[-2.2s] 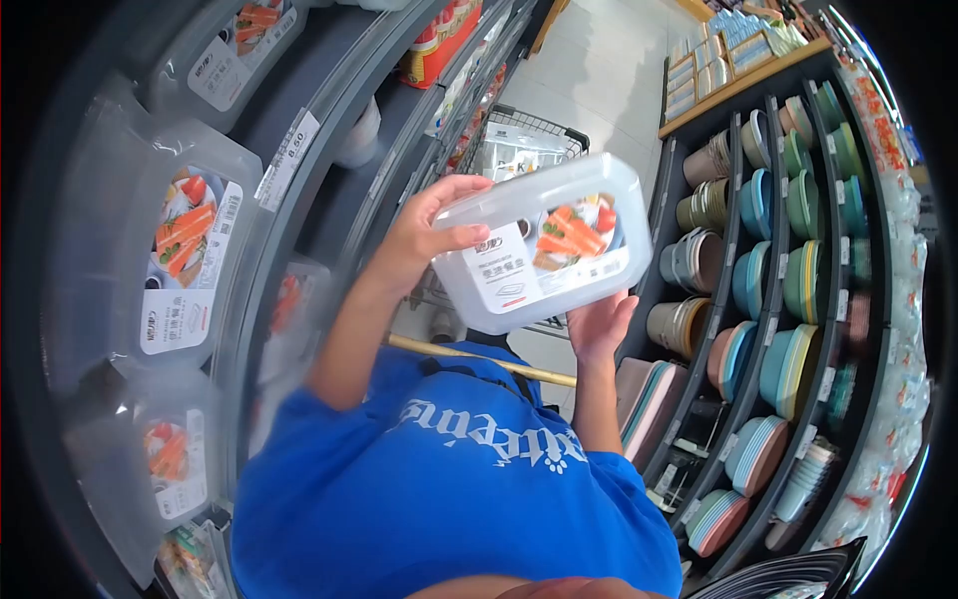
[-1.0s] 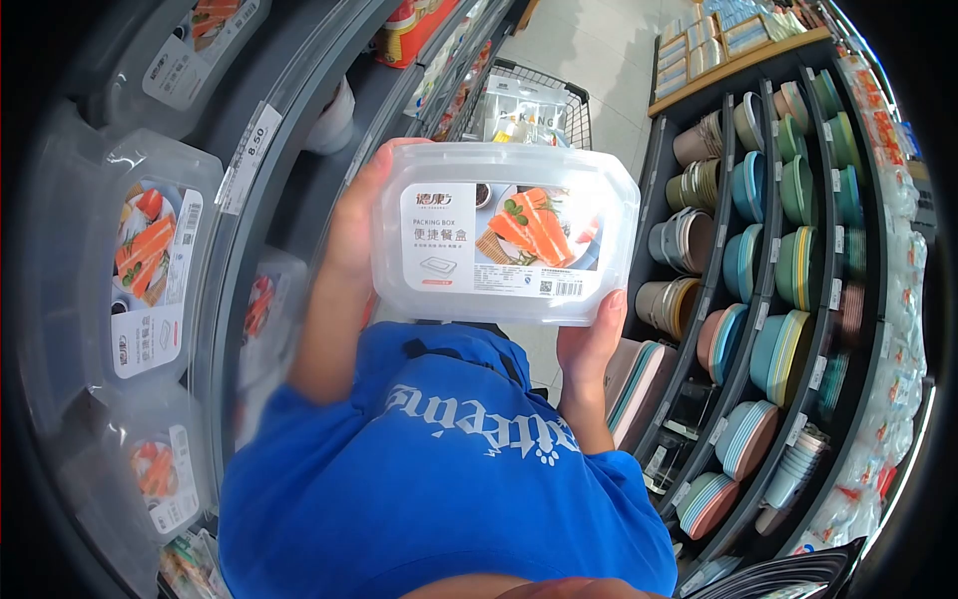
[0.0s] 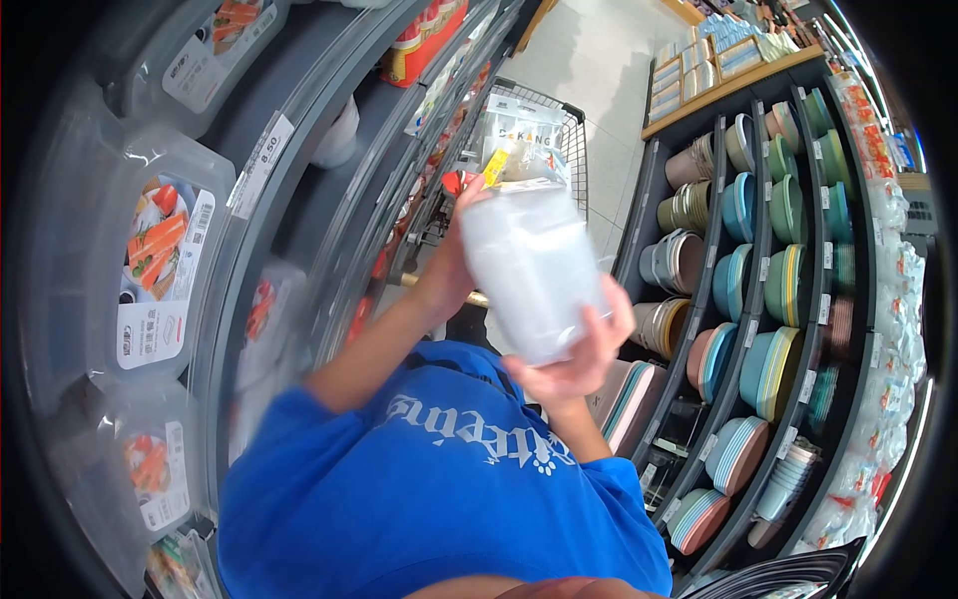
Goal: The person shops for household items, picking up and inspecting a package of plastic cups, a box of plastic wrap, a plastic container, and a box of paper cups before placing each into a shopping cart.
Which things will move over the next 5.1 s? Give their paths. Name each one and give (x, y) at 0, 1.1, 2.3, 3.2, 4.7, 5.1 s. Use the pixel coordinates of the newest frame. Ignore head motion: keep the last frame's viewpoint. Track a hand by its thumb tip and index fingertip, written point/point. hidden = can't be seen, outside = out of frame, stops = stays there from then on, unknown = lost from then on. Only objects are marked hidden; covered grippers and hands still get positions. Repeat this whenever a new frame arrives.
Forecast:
clear plastic food container with label: (531, 273) (629, 248) (540, 256) (484, 82) stops
wire shopping cart: (524, 172) (524, 172) (511, 214) (497, 212) (547, 137) (571, 110)
left hand: (466, 206)/(496, 186) (524, 275)/(486, 200) (465, 295)/(442, 300) (451, 314)/(441, 315) (484, 201)/(475, 190) (481, 153)/(472, 142)
right hand: (497, 361)/(597, 302) (684, 310)/(671, 262) (575, 277)/(563, 276) (586, 292)/(599, 289) (620, 238)/(621, 241) (601, 223)/(615, 211)

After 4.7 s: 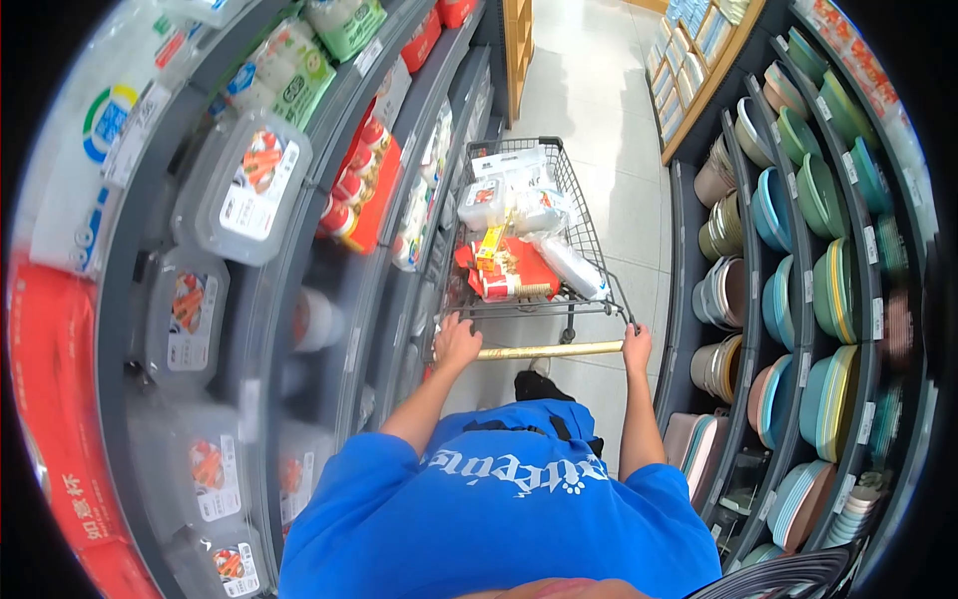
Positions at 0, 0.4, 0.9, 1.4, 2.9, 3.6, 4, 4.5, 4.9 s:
wire shopping cart: (524, 247) (538, 208) (538, 179) (528, 140) (528, 66) (540, 46) (546, 53) (558, 44) (558, 44)
red pack of paper cups: (509, 270) (509, 270) (509, 270) (509, 270) (509, 270) (509, 270) (509, 270) (534, 146) (543, 114)
left hand: (476, 334)/(469, 323) (460, 290)/(451, 280) (459, 247)/(455, 249) (474, 215)/(467, 218) (501, 137)/(490, 142) (507, 112)/(504, 112) (519, 92)/(508, 90) (520, 115)/(519, 121) (543, 59)/(546, 63)
right hand: (630, 324)/(634, 325) (599, 323)/(612, 303) (599, 296)/(608, 270) (605, 249)/(613, 235) (617, 162)/(616, 163) (618, 139)/(619, 140) (623, 141)/(623, 140) (631, 134)/(630, 133) (634, 138)/(629, 133)

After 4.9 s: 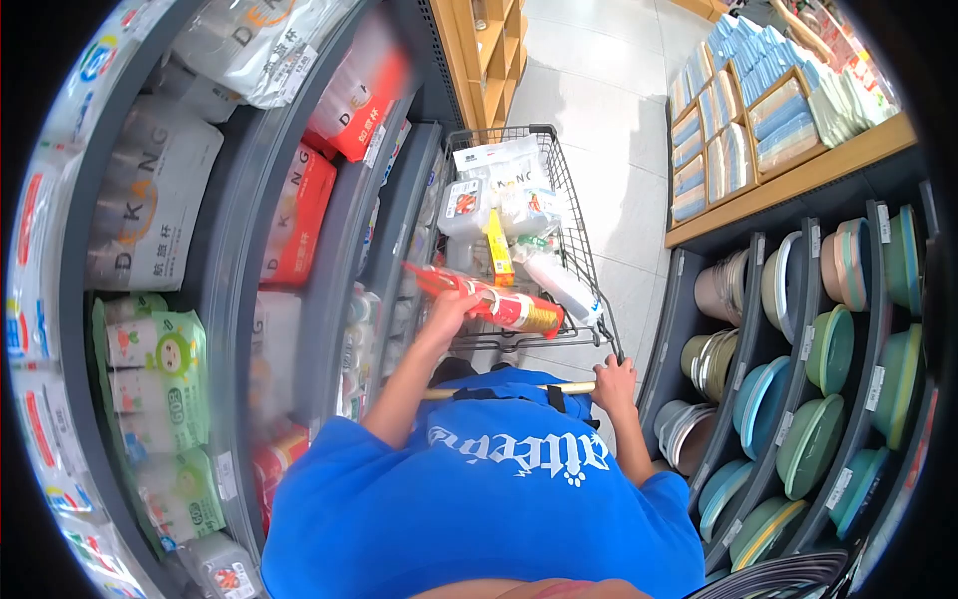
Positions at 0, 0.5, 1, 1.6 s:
wire shopping cart: (512, 247) (428, 213) stops
red pack of paper cups: (491, 301) (477, 309) (464, 283) (317, 359)
left hand: (477, 293)/(483, 301) (340, 351)/(377, 331) (388, 335)/(414, 311) (379, 323)/(430, 307)
right hand: (598, 390)/(598, 371) (587, 315)/(555, 287) (567, 312)/(556, 282) (431, 437)/(407, 411)

